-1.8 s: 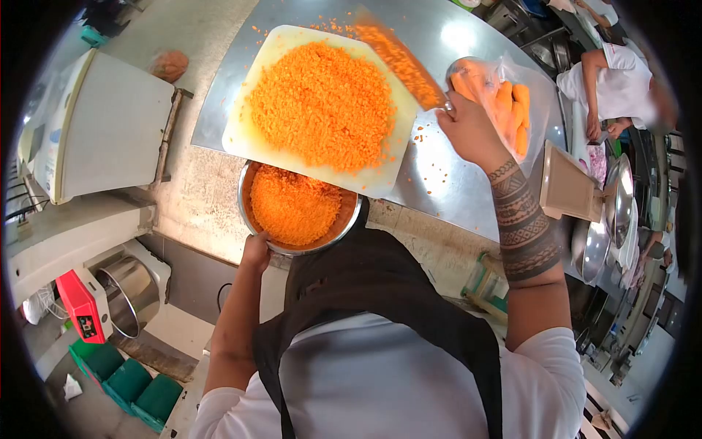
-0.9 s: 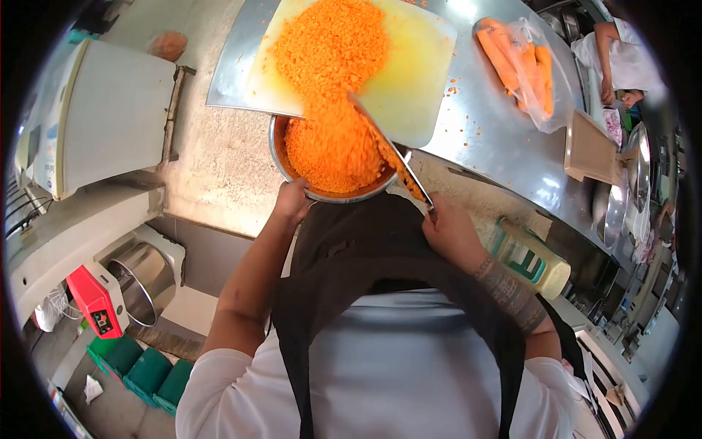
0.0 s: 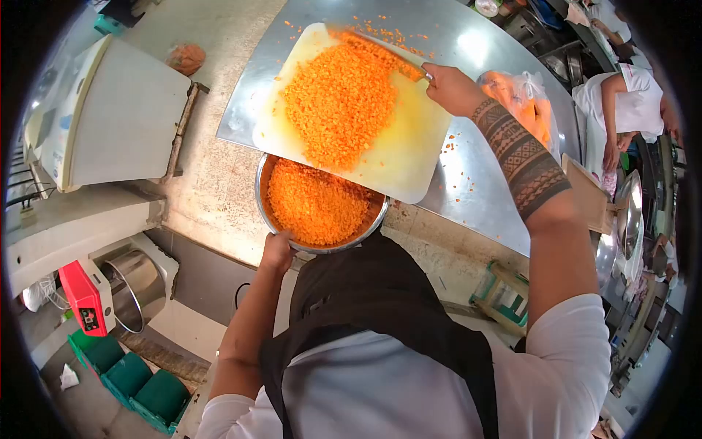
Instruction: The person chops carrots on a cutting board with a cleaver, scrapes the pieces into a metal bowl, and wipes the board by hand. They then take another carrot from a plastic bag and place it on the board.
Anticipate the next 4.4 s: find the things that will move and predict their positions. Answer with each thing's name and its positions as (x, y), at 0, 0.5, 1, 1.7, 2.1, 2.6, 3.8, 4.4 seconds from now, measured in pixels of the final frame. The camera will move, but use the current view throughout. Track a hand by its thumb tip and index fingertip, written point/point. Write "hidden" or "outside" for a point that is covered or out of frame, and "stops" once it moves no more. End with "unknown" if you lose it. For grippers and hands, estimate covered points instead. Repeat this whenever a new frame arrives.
cleaver with wooden handle: (384, 54) (371, 126) (360, 211) (329, 39) (293, 117) (380, 48) (464, 81) (297, 70)
round metal bowl: (321, 199) (325, 194) (322, 202) (302, 199) (302, 195) (310, 199) (313, 206) (300, 197)
pile of diced carrots: (340, 102) (332, 132) (304, 117) (307, 107) (312, 133) (325, 136) (309, 211) (298, 202)
left hand: (292, 232)/(295, 224) (297, 225)/(303, 218) (294, 238)/(295, 230) (281, 244)/(281, 237) (280, 233)/(281, 227) (285, 237)/(286, 228) (285, 246)/(288, 240) (275, 240)/(278, 233)
right hand: (432, 88)/(426, 78) (416, 189)/(419, 181) (410, 269)/(411, 258) (387, 63)/(380, 54) (364, 95)/(348, 92) (441, 81)/(432, 70) (481, 133)/(487, 125) (360, 94)/(350, 87)

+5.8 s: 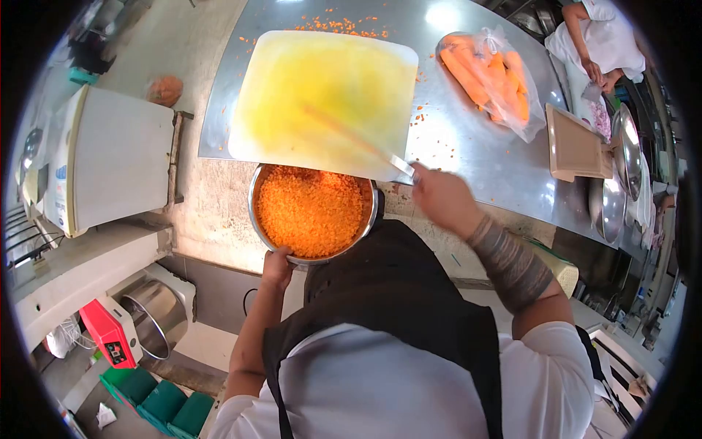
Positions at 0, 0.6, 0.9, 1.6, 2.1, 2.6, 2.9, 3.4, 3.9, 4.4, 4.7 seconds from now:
cleaver with wooden handle: (353, 136) (319, 104) (290, 178) (442, 22) (489, 69) (354, 13) (299, 15) (345, 80) (293, 18) (392, 65) (477, 73)
round metal bowl: (313, 207) (299, 210) (286, 226) (260, 193) (307, 63) (300, 55) (300, 55) (300, 55) (300, 55) (300, 55) (306, 62)
pile of diced carrots: (311, 211) (300, 214) (288, 231) (264, 199) (309, 65) (290, 56) (290, 56) (290, 56) (290, 56) (290, 56) (306, 63)
left hand: (289, 249)/(291, 241) (289, 258)/(289, 251) (292, 279)/(291, 268) (263, 278)/(255, 262) (262, 123)/(269, 113) (261, 62)/(238, 21) (342, 118)/(370, 38) (320, 33)/outside (376, 76)/(407, 24) (314, 55)/(324, 16) (270, 20)/outside
right hand: (418, 185)/(414, 173) (377, 137)/(373, 127) (364, 192)/(358, 183) (466, 90)/(464, 81) (495, 147)/(493, 135) (362, 90)/(360, 78) (328, 89)/(327, 85) (392, 155)/(377, 136) (404, 68)/(408, 63) (490, 140)/(494, 121) (482, 163)/(493, 159)

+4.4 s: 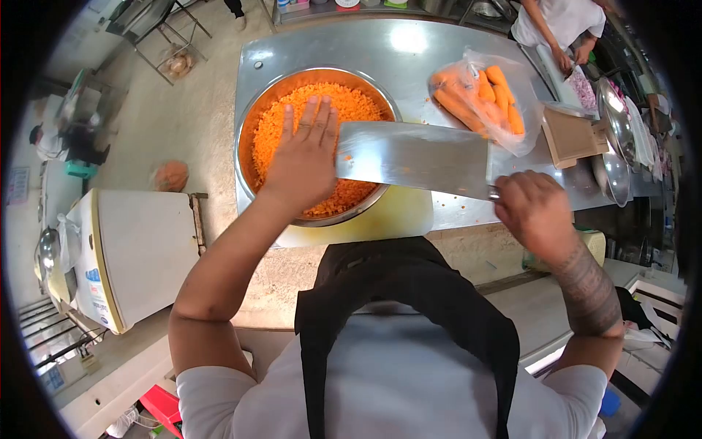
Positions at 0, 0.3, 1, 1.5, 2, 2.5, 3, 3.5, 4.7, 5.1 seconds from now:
cleaver with wooden handle: (415, 158) (478, 125) (412, 167) (406, 168) (406, 168) (406, 168) (406, 168) (406, 168) (415, 160) (409, 159)
round metal bowl: (318, 146) (321, 147) (318, 149) (316, 149) (314, 148) (311, 148) (310, 147) (314, 148) (323, 146) (328, 98)
pile of diced carrots: (318, 148) (322, 149) (321, 151) (316, 149) (310, 150) (307, 146) (307, 148) (311, 146) (324, 146) (328, 100)
left hand: (335, 151)/(332, 110) (279, 120)/(269, 87) (274, 156)/(274, 128) (248, 159)/(238, 144) (248, 172)/(230, 158) (250, 173)/(235, 156) (252, 172)/(239, 157) (255, 171)/(243, 157) (288, 202)/(292, 190) (287, 145)/(292, 141)
right hand: (505, 202)/(506, 189) (499, 207)/(507, 199) (408, 204)/(417, 182) (305, 250)/(292, 207) (322, 165)/(331, 123) (325, 205)/(301, 205) (354, 139)/(348, 119) (322, 189)/(317, 177) (419, 207)/(421, 196) (402, 224)/(410, 214)

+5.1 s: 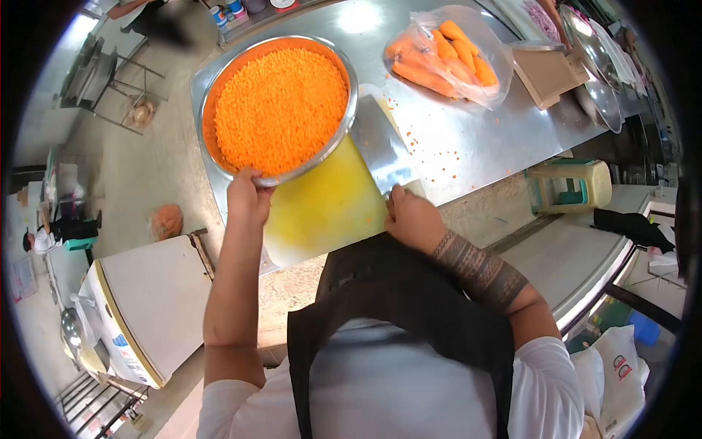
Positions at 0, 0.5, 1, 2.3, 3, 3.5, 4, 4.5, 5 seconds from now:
cleaver with wooden handle: (382, 145) (346, 151) stops
round metal bowl: (279, 110) (277, 61) (278, 73) stops
pile of diced carrots: (280, 111) (279, 61) (277, 72) stops
left hand: (256, 168)/(260, 162) (247, 100)/(253, 103) (388, 221)/(379, 196) (411, 206)/(433, 203) (413, 213)/(431, 216) (355, 242)/(367, 251) (192, 88)/(194, 84) (239, 179)/(237, 160) (291, 301)/(287, 281)
right hand: (394, 213)/(399, 201) (409, 197)/(417, 173) (431, 160)/(441, 127) (452, 215)/(441, 206) (407, 155)/(411, 157) (470, 244)/(470, 242) (431, 257)/(432, 258) (320, 271)/(326, 274) (276, 264)/(273, 274)

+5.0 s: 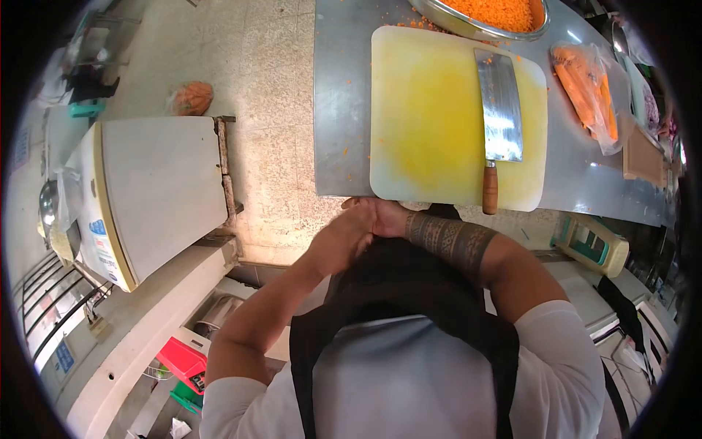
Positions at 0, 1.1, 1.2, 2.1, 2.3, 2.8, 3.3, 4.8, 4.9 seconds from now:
cleaver with wooden handle: (500, 108) (500, 108) (500, 109) (477, 107) (491, 137) (516, 150) (480, 119) (542, 211) (542, 216)
left hand: (368, 240)/(373, 215) (346, 245)/(353, 224) (345, 259)/(348, 237) (461, 132)/(426, 94) (452, 110)/(419, 78) (465, 126)/(463, 111) (461, 129)/(457, 128) (433, 81)/(414, 40) (443, 79)/(431, 39)
right hand: (357, 187)/(350, 199) (430, 217)/(434, 200) (472, 194)/(484, 171) (520, 188)/(523, 161) (537, 215)/(529, 195) (549, 226)/(548, 208) (521, 197)/(521, 183) (554, 278)/(557, 270) (543, 268)/(543, 268)

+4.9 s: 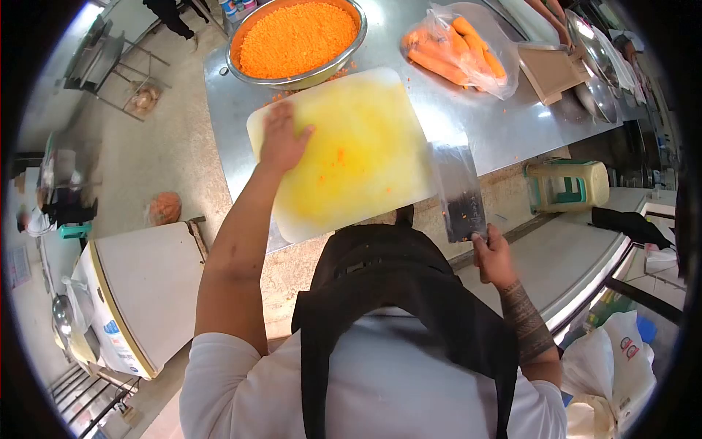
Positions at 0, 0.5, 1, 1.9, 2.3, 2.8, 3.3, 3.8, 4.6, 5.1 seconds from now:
cleaver with wooden handle: (458, 192) (392, 164) (294, 164) (457, 174) (418, 169) (383, 154) (390, 150) (345, 32) (382, 121) (370, 120)
left hand: (310, 130)/(288, 104) (326, 184)/(300, 155) (324, 188)/(288, 161) (277, 61)/(272, 61) (256, 80)/(251, 73) (292, 86)/(292, 90) (347, 142)/(341, 118) (406, 133)/(404, 45) outside/(248, 1) (306, 130)/(301, 103)
right hand: (474, 238)/(476, 238) (404, 209)/(407, 207) (325, 219)/(330, 213) (469, 227)/(467, 222) (435, 219)/(434, 210) (403, 203)/(406, 198) (400, 209)/(400, 205) (396, 134)/(389, 121) (414, 189)/(402, 163) (399, 194)/(389, 170)

